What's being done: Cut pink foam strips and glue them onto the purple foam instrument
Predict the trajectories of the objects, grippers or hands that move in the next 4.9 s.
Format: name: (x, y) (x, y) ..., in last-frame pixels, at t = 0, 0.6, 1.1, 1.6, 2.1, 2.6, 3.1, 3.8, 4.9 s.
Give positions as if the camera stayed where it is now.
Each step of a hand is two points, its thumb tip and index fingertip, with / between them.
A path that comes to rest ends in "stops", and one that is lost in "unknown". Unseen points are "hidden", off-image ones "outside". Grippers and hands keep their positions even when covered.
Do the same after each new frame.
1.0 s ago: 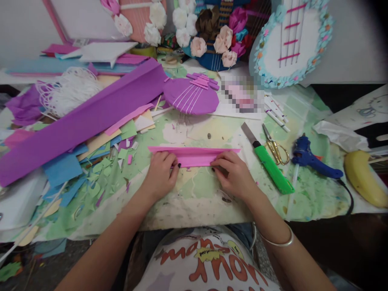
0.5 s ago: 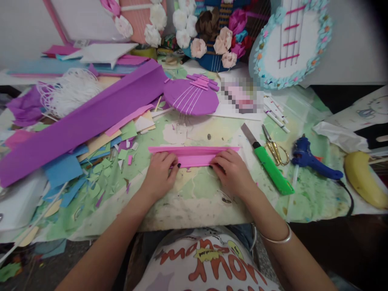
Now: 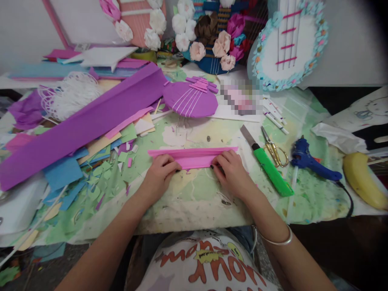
pink folded crepe paper strip: (194, 158) (194, 153) (194, 154) (195, 155) (194, 155) (194, 155) (196, 156) (222, 161) (235, 153)
left hand: (175, 167)/(181, 170) (176, 169)/(180, 170) (171, 166)/(175, 169) (172, 163)/(176, 167) (173, 163)/(176, 165) (173, 168)/(175, 168) (170, 167)/(171, 169) (195, 155)/(197, 153) (214, 137)/(218, 138)
right hand: (214, 166)/(213, 167) (214, 163)/(216, 164) (216, 163)/(211, 167) (215, 163)/(212, 165) (217, 161)/(215, 163) (217, 159)/(221, 162) (224, 163)/(220, 164) (240, 187)/(237, 189) (244, 186)/(238, 188)

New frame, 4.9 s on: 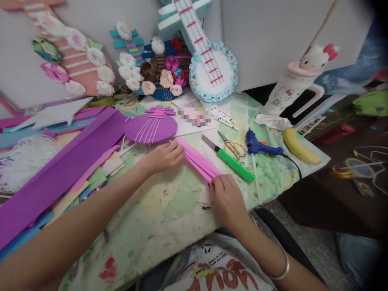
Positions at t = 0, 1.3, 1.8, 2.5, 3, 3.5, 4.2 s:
pink folded crepe paper strip: (199, 162) (197, 165) (198, 165) (200, 173) (200, 173) (199, 172) hidden
blue hot glue gun: (259, 145) (259, 145) (259, 145) (259, 145) (257, 145) (273, 122) (187, 144)
left hand: (177, 154)/(183, 153) (196, 184)/(183, 157) (199, 186)/(181, 157) stops
right hand: (214, 187)/(211, 191) (206, 191)/(202, 193) (207, 196)/(205, 191) (226, 161)/(215, 154) (265, 152)/(260, 145) (258, 135)/(253, 139) (185, 151)/(191, 162)

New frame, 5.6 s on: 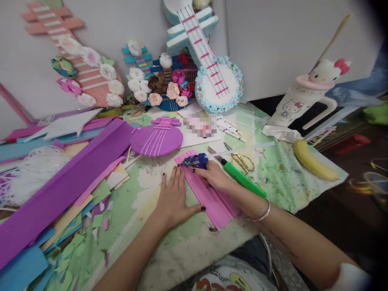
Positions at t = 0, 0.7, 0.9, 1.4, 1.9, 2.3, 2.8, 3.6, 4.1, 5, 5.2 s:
pink folded crepe paper strip: (206, 191) (205, 190) (204, 189) (203, 188) stops
blue hot glue gun: (196, 162) (207, 175) (210, 179) (213, 184) (219, 191) (224, 196) (229, 202) (249, 230) (258, 241) (318, 217) (304, 186)
left hand: (203, 206)/(185, 170) (202, 205)/(184, 171) (202, 206)/(185, 171) (203, 206)/(185, 171) (203, 205)/(185, 171) (201, 203)/(186, 171) (199, 200)/(184, 171) stops
right hand: (194, 170)/(201, 176) (205, 184)/(205, 189) (208, 188)/(208, 192) (211, 194)/(208, 193) (215, 201)/(205, 190) (222, 207)/(210, 198) (227, 213)/(219, 211) (248, 243)/(232, 223) (257, 254)/(251, 252) (302, 222)/(305, 215) (297, 198)/(306, 188)

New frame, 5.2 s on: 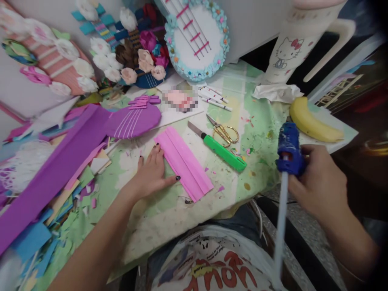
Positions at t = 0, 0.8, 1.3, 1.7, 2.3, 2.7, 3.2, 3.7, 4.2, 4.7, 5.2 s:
blue hot glue gun: (290, 150) (268, 131) stops
left hand: (178, 175)/(164, 149) (180, 176)/(163, 151) (176, 170)/(165, 152) (176, 167)/(165, 151) (176, 168)/(161, 143) (177, 165)/(164, 146) (169, 164)/(161, 147) (170, 173)/(173, 155) (165, 168)/(169, 151) (164, 157)/(167, 142) (178, 163)/(167, 139)
right hand: (279, 165)/(292, 153) (214, 181)/(201, 171) (192, 201)/(186, 195) (192, 200)/(188, 195) (189, 198)/(187, 197) (190, 198)/(189, 197) (188, 198)/(187, 194) (181, 193)/(179, 177) (180, 194)/(178, 178) (184, 195)/(181, 182) (191, 204)/(184, 192)

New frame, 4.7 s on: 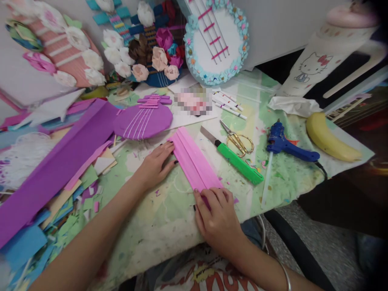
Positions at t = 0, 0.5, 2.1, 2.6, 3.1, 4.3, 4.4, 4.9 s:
pink folded crepe paper strip: (196, 163) (197, 164) (193, 169) (192, 170) (186, 159) (141, 172) (140, 174) (140, 186)
left hand: (175, 162)/(179, 147) (189, 170)/(179, 143) unknown
right hand: (197, 206)/(194, 191) (205, 216)/(198, 202) (212, 191)/(209, 174) (200, 179)/(206, 169) (192, 177)/(192, 183) (136, 171)/(140, 160) (135, 172)/(137, 161) (136, 188)/(130, 177)

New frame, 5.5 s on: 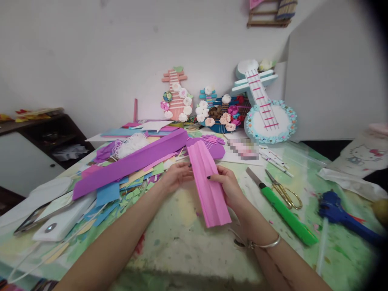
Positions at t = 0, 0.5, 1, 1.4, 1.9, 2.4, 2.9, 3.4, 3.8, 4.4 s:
pink folded crepe paper strip: (207, 183) (210, 176) (209, 173) (216, 169) (213, 174) (213, 174) (214, 173) (213, 174) (209, 175) (206, 173)
left hand: (193, 168)/(193, 166) (202, 180)/(200, 178) (200, 181)/(198, 178) (201, 175)/(202, 175) (200, 179)/(200, 176) (198, 180)/(196, 178) (195, 174)/(189, 180) (203, 178)/(204, 180) (199, 174)/(196, 177) (201, 180)/(193, 180)
right hand: (210, 180)/(206, 170) (211, 174)/(211, 168) (211, 171)/(212, 166) (215, 168)/(215, 164) (213, 172)/(213, 166) (210, 174)/(211, 168) (214, 173)/(213, 167) (212, 174)/(212, 169) (209, 178)/(208, 169) (209, 178)/(207, 170)

